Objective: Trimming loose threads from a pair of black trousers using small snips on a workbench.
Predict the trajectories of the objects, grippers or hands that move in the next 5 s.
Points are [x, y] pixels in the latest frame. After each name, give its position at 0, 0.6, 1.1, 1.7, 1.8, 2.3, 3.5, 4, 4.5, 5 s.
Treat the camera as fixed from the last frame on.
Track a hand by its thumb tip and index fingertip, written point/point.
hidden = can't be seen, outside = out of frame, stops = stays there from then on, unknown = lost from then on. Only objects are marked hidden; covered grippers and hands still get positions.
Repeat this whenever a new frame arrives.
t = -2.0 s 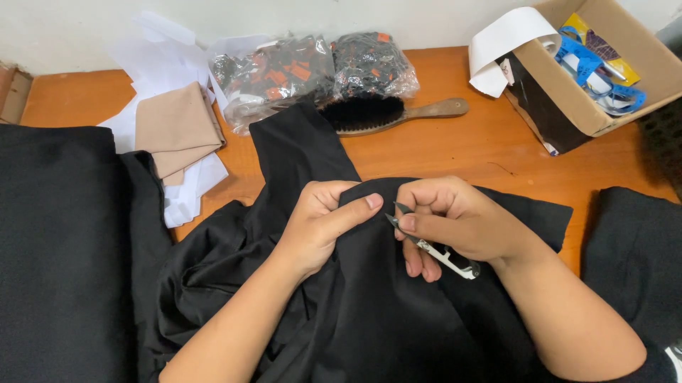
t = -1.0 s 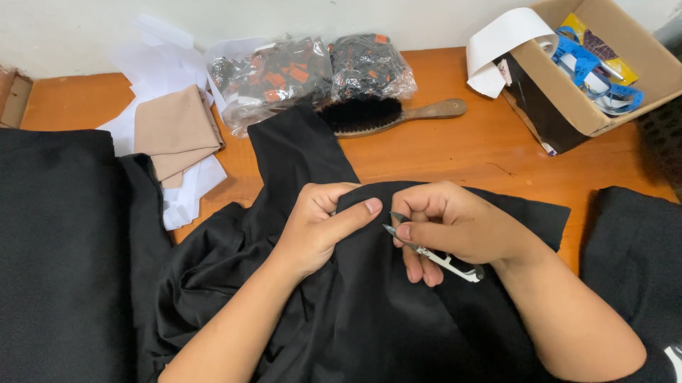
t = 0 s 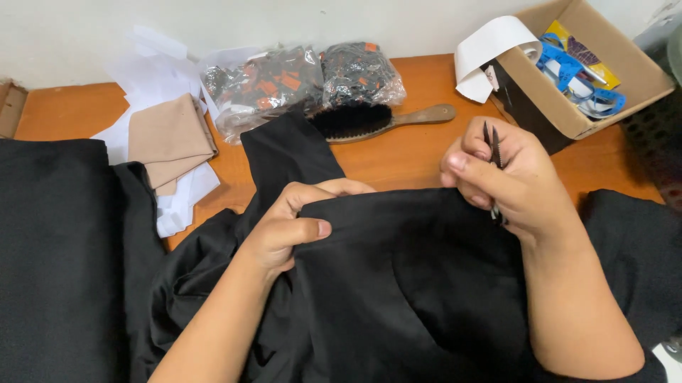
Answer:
black trousers: [357, 282] [364, 280] [357, 282] [353, 301] [356, 300] [352, 296] [344, 299] [348, 300] [349, 297] [352, 295]
small thread snips: [496, 173] [479, 175] [476, 174] [446, 193] [450, 202] [448, 190] [442, 196] [431, 193] [449, 190] [406, 196]
left hand: [332, 228]/[360, 223] [321, 201]/[331, 201] [339, 210]/[356, 202] [385, 219]/[383, 230] [375, 209]/[385, 218] [358, 197]/[381, 194] [384, 216]/[383, 206] [390, 216]/[386, 193] [386, 215]/[386, 201] [383, 216]/[383, 203]
right hand: [452, 156]/[484, 164] [429, 194]/[480, 180] [428, 187]/[471, 177] [391, 204]/[440, 202] [377, 236]/[437, 208] [404, 199]/[444, 196] [391, 198]/[437, 204] [390, 203]/[430, 192] [494, 195]/[433, 189] [415, 198]/[388, 181]

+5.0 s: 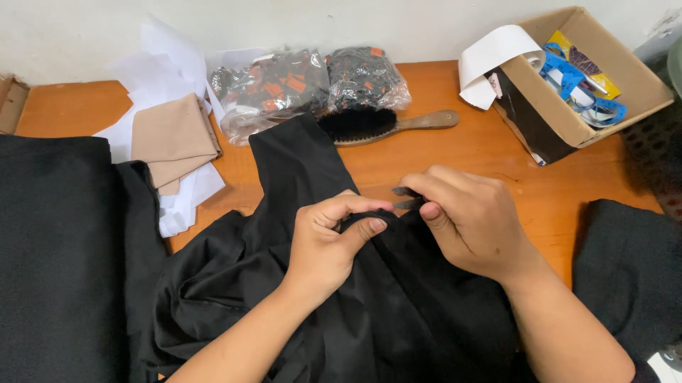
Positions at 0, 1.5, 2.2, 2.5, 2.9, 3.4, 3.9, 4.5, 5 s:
small thread snips: [413, 199] [402, 212] [400, 212] [402, 213] [400, 214] [396, 216] [394, 216] [401, 212] [395, 212]
left hand: [389, 219]/[389, 206] [395, 222]/[393, 208] [394, 224]/[392, 209] [392, 223]/[390, 210] [393, 223]/[391, 213] [393, 227]/[392, 222] stops
right hand: [423, 201]/[395, 184] [416, 176]/[442, 229] [413, 176]/[436, 230] [412, 180]/[435, 228] [411, 180]/[434, 230] [404, 181]/[433, 232] [402, 183]/[433, 234] [404, 182]/[423, 228] [405, 179]/[431, 231]

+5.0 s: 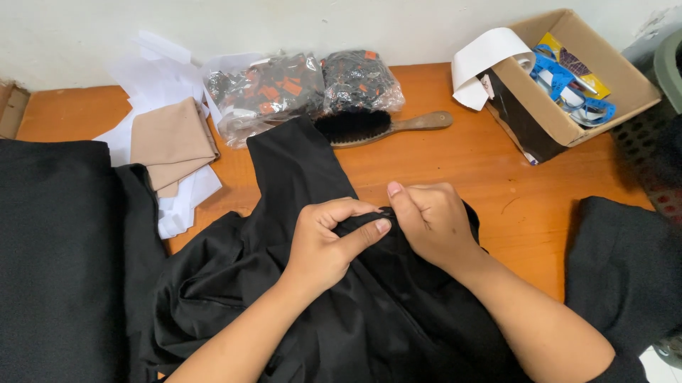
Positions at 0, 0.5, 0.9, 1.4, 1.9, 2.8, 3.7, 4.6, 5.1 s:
small thread snips: [389, 211] [391, 210] [389, 209] [477, 159] [439, 194] [496, 170] [411, 241] [432, 228] [396, 236]
left hand: [387, 223]/[387, 216] [387, 222]/[387, 214] [389, 223]/[389, 213] [383, 214]/[386, 183] [383, 215]/[386, 202] [371, 203]/[383, 209] [395, 239]/[375, 212] [379, 250]/[371, 202] [378, 242]/[370, 200]
right hand: [398, 179]/[424, 229] [395, 178]/[421, 226] [395, 180]/[422, 227] [484, 133]/[459, 167] [391, 215]/[440, 205] [489, 153]/[471, 164] [388, 229]/[380, 242] [438, 215]/[434, 221] [403, 218]/[416, 214]

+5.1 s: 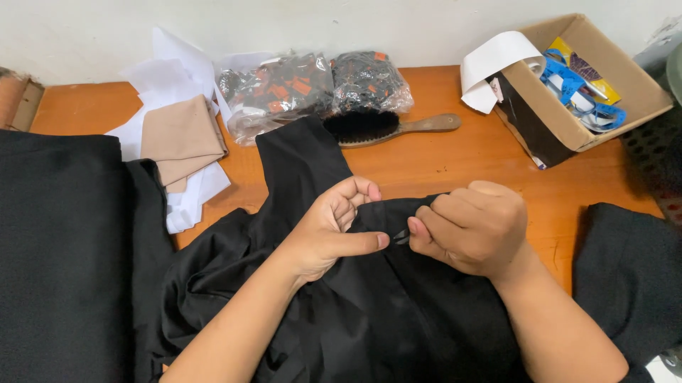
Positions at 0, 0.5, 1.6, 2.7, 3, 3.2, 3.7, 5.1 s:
black trousers: [354, 289] [352, 290] [353, 292] [353, 290] [355, 292] [355, 292] [357, 279] [346, 272]
small thread snips: [404, 236] [401, 237] [419, 240] [535, 151] [504, 161] [439, 190] [479, 165] hidden
left hand: [385, 242]/[378, 200] [385, 240]/[378, 202] [387, 239]/[380, 205] [378, 232]/[374, 199] [392, 252]/[401, 203] [391, 253]/[404, 211] [329, 262]/[334, 194] [378, 172]/[397, 208]
right hand: [411, 218]/[424, 216] [409, 211]/[432, 230] [420, 206]/[448, 240] [534, 123]/[512, 116] [468, 137]/[480, 163] [413, 241]/[453, 207] [438, 168]/[481, 181] [409, 190]/[459, 231]

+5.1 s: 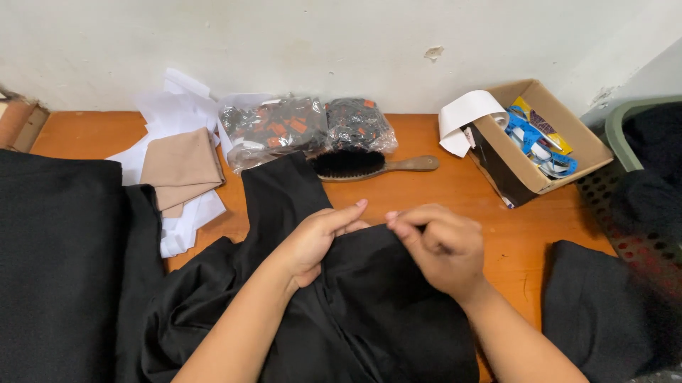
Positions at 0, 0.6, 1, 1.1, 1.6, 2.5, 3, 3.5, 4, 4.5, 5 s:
small thread snips: hidden hidden [400, 265] [410, 259] [410, 247] [410, 226] [407, 232] [411, 231] [409, 238] [407, 240] [402, 246]
left hand: [366, 206]/[383, 238] [378, 231]/[386, 219] [373, 223]/[379, 213] [374, 224]/[380, 213] [382, 231]/[390, 219] [365, 215]/[371, 210] [370, 219]/[378, 215] [371, 219]/[379, 215] [383, 235]/[385, 219] [385, 233]/[391, 222] [385, 234]/[392, 224]
right hand: [394, 222]/[438, 261] [392, 247]/[448, 259] [397, 236]/[403, 257] [403, 232]/[409, 257] [411, 243]/[439, 254] [420, 205]/[439, 242] [418, 205]/[440, 244] [424, 205]/[444, 244] [420, 207]/[446, 249] [417, 211]/[449, 250] [410, 215]/[443, 254]

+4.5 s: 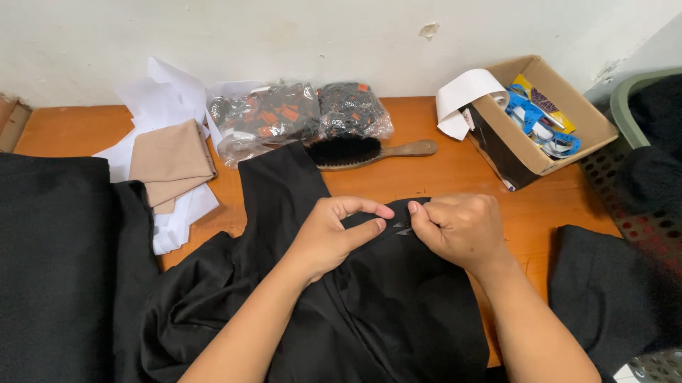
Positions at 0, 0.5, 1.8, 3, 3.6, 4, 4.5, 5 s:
small thread snips: [406, 228] [401, 233] [403, 228] [410, 227] [402, 230] [400, 230] [400, 223] [425, 222]
left hand: [383, 221]/[389, 209] [383, 222]/[390, 211] [385, 223]/[390, 210] [383, 214]/[389, 210] [383, 214]/[388, 209] [383, 214]/[389, 210] [381, 211]/[387, 208] [375, 208]/[385, 207]
right hand: [415, 196]/[449, 236] [408, 201]/[444, 241] [413, 204]/[435, 230] [420, 202]/[441, 230] [413, 205]/[434, 233] [410, 204]/[435, 232] [411, 198]/[433, 234] [393, 226]/[398, 214]

